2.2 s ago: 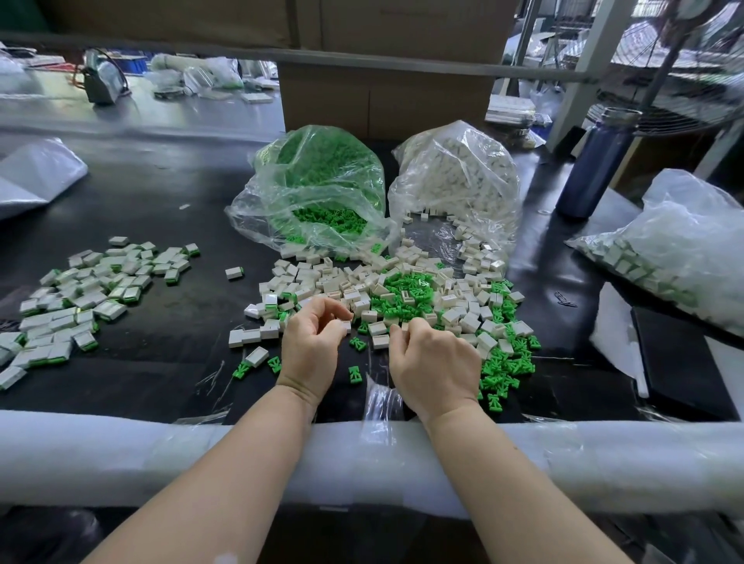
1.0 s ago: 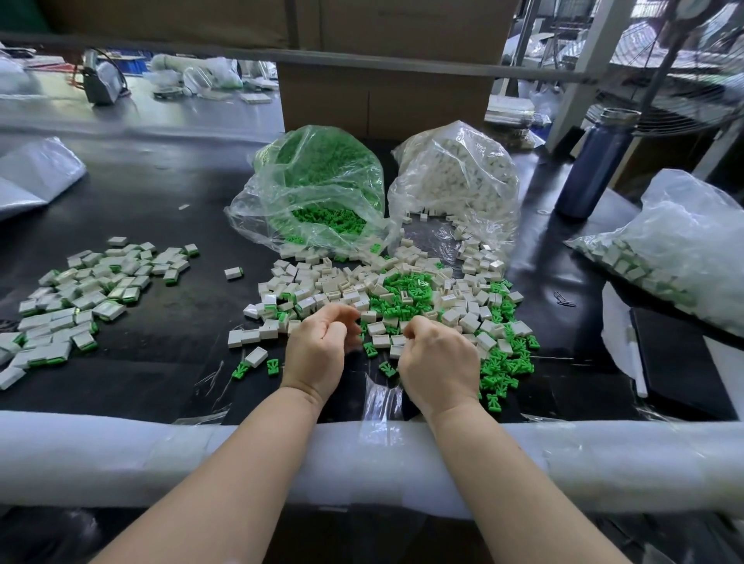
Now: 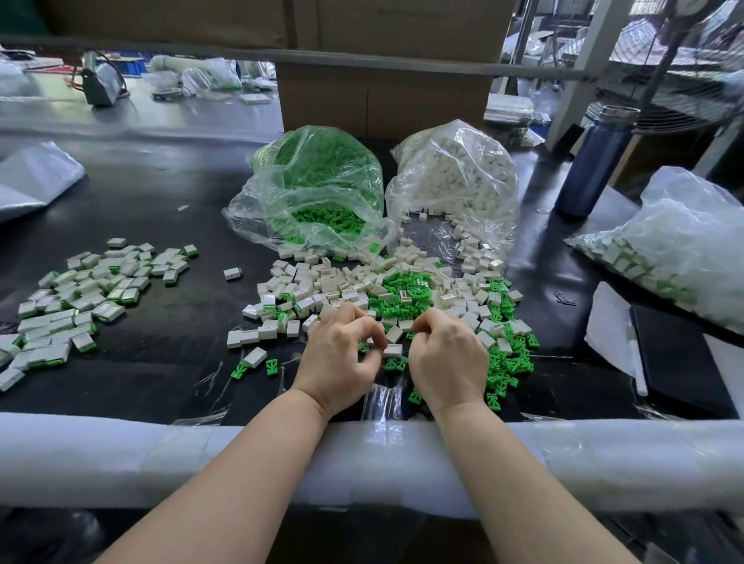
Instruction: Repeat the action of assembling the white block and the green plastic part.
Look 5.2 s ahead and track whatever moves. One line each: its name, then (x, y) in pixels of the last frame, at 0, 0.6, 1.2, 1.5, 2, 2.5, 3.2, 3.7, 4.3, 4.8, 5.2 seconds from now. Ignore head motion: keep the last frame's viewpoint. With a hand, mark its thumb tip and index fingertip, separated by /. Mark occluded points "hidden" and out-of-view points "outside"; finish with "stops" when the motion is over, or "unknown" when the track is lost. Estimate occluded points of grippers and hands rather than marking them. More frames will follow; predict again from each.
small white block: hidden (398, 346) (394, 344) (395, 348) (374, 325) (376, 331) (383, 334) (382, 333) (386, 334) (384, 336) (386, 342)
green plastic clip: hidden hidden hidden hidden hidden (402, 322) (394, 327) (394, 326) (396, 327) (391, 332) (389, 339)
left hand: (383, 344)/(384, 345) (398, 352)/(396, 341) (382, 334)/(387, 319) (397, 344)/(403, 329) (380, 329)/(377, 322) (378, 334)/(373, 333) (389, 336)/(389, 332) (386, 334)/(387, 331) (386, 335)/(389, 333) (389, 337)/(392, 333) (383, 339)/(392, 330)
right hand: (427, 328)/(416, 327) (434, 311)/(426, 324) (400, 325)/(396, 315) (419, 320)/(411, 313) (406, 321)/(393, 309) (399, 327)/(395, 316) (396, 325)/(395, 322) (393, 330)/(394, 321) (399, 323)/(402, 322) (392, 331)/(396, 328) (390, 334)/(390, 330)

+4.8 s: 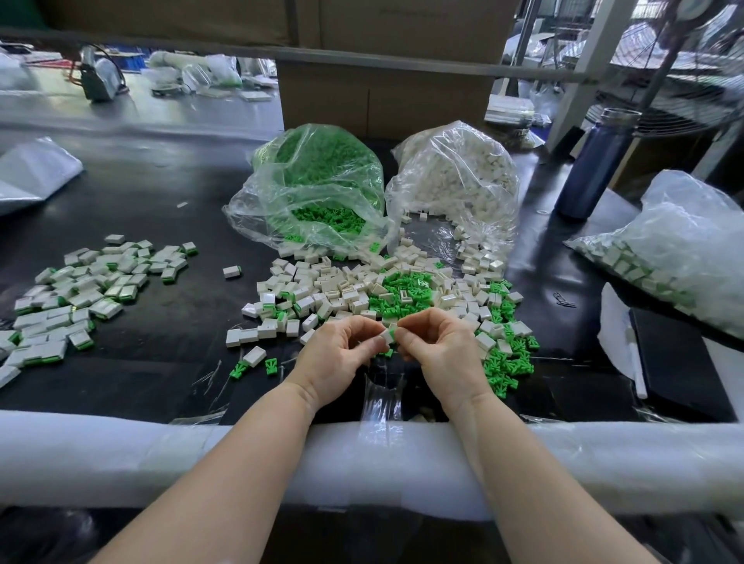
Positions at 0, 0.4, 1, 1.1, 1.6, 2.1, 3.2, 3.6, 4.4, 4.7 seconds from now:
right hand: (393, 331)/(396, 329) (391, 335)/(391, 331) (388, 350)/(391, 345) (388, 348)/(392, 344) (412, 326)/(402, 319) (393, 330)/(386, 326) (388, 341)/(392, 350) (386, 343)/(390, 353) (381, 333)/(383, 341) (380, 324)/(371, 325)

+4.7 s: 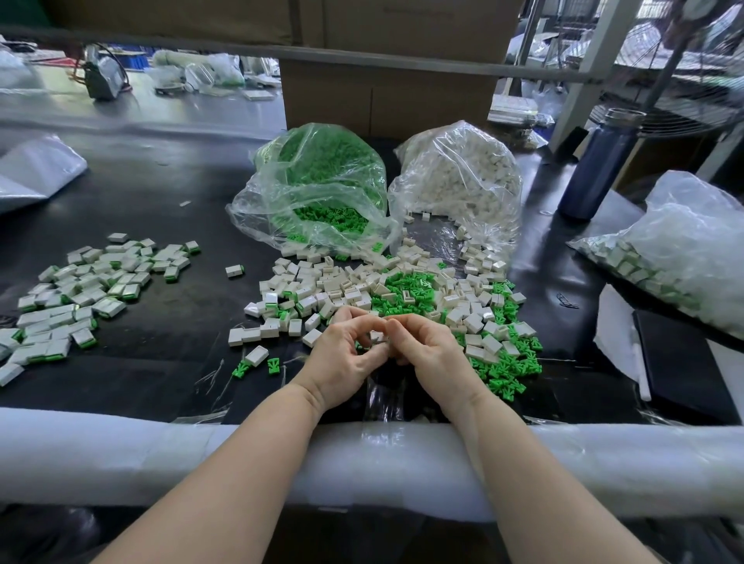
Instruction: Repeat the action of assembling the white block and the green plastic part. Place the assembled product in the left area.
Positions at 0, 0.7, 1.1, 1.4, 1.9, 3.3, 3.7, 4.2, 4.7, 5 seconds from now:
left hand: (396, 343)/(400, 333) (395, 349)/(404, 339) (391, 355)/(401, 348) (392, 355)/(401, 351) (393, 358)/(399, 353) (393, 353)/(400, 350) (390, 338)/(392, 336) (394, 338)/(393, 334) (323, 301)/(327, 285) (315, 314)/(296, 282)
right hand: (383, 324)/(373, 325) (380, 332)/(372, 340) (382, 336)/(378, 351) (383, 337)/(378, 352) (382, 338)/(378, 355) (381, 330)/(374, 351) (390, 332)/(389, 332) (393, 328)/(393, 335) (387, 336)/(392, 340) (390, 337)/(394, 341)

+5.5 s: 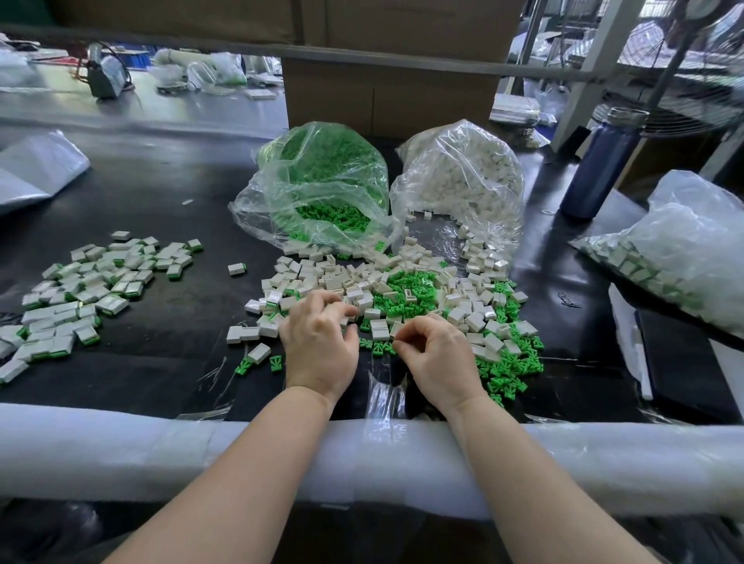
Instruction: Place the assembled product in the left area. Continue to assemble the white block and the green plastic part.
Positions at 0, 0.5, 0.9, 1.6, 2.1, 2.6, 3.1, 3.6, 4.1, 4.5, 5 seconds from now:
small white block: hidden hidden hidden hidden hidden hidden (364, 321) (386, 329) (388, 339) stops
left hand: (351, 320)/(353, 307) (380, 332)/(383, 325) (380, 332)/(384, 320) (369, 332)/(399, 312) (379, 332)/(376, 326) (376, 328)/(381, 324) (369, 318)/(376, 308) (379, 329)/(387, 322) (384, 335)/(390, 330) stops
right hand: (393, 337)/(394, 339) (384, 341)/(386, 339) (402, 330)/(394, 327) (389, 338)/(381, 339) (404, 328)/(395, 329) (404, 329)/(394, 329) (410, 319)/(398, 315) (396, 327)/(400, 323) (392, 335)/(394, 336) stops

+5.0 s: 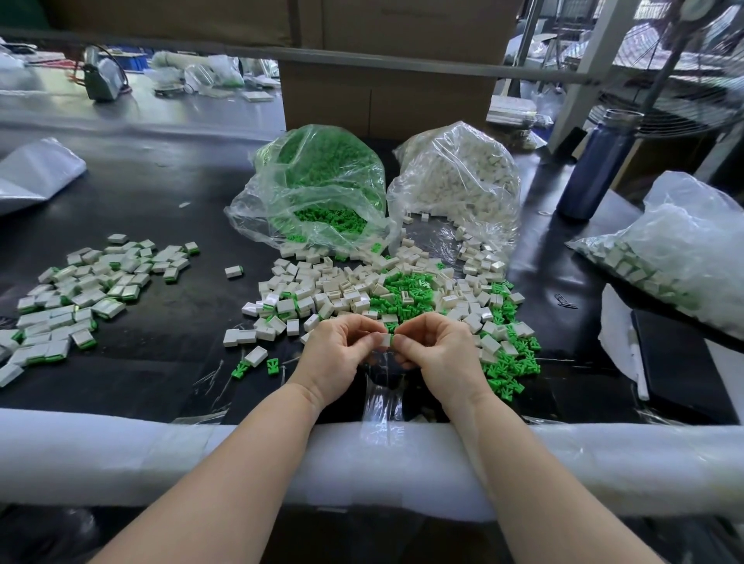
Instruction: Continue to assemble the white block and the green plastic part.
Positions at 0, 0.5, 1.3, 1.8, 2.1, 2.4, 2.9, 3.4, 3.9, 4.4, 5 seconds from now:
left hand: (381, 335)/(387, 333) (382, 338)/(392, 336) (383, 339)/(390, 343) (386, 337)/(393, 335) (393, 348)/(389, 336) (385, 334)/(392, 333) (385, 343)/(390, 345) (387, 344)/(391, 346) (382, 341)/(392, 335) (390, 348)/(400, 337) (387, 353)/(400, 345)
right hand: (389, 339)/(392, 338) (388, 343)/(396, 339) (392, 333)/(389, 340) (391, 331)/(390, 332) (394, 331)/(391, 330) (394, 331)/(394, 334) (391, 340)/(392, 347) (388, 342)/(389, 349) (383, 338)/(386, 342) (379, 331)/(370, 343) (378, 336)/(373, 350)

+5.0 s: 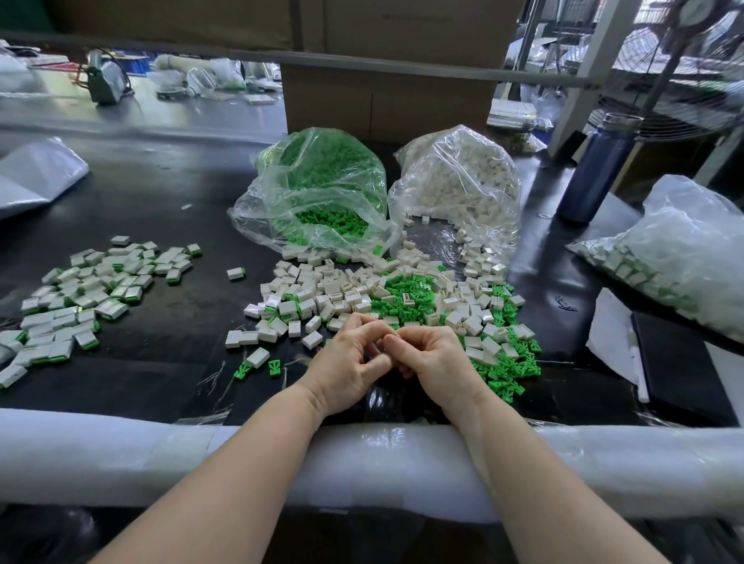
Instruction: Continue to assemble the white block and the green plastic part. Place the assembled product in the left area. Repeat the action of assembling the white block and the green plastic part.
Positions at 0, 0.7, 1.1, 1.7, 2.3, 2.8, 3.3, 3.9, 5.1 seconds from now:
left hand: (388, 355)/(401, 347) (391, 341)/(391, 339) (382, 330)/(383, 321) (315, 316)/(289, 286) (330, 320)/(327, 302) (334, 320)/(326, 309) (340, 322)/(333, 317) (305, 318)/(290, 296) (376, 335)/(372, 322)
right hand: (380, 338)/(374, 352) (386, 338)/(391, 339) (393, 326)/(397, 333) (403, 324)/(408, 334) (403, 332)/(400, 326) (401, 334)/(398, 327) (402, 333)/(398, 329) (402, 333)/(398, 331) (390, 340)/(392, 330)

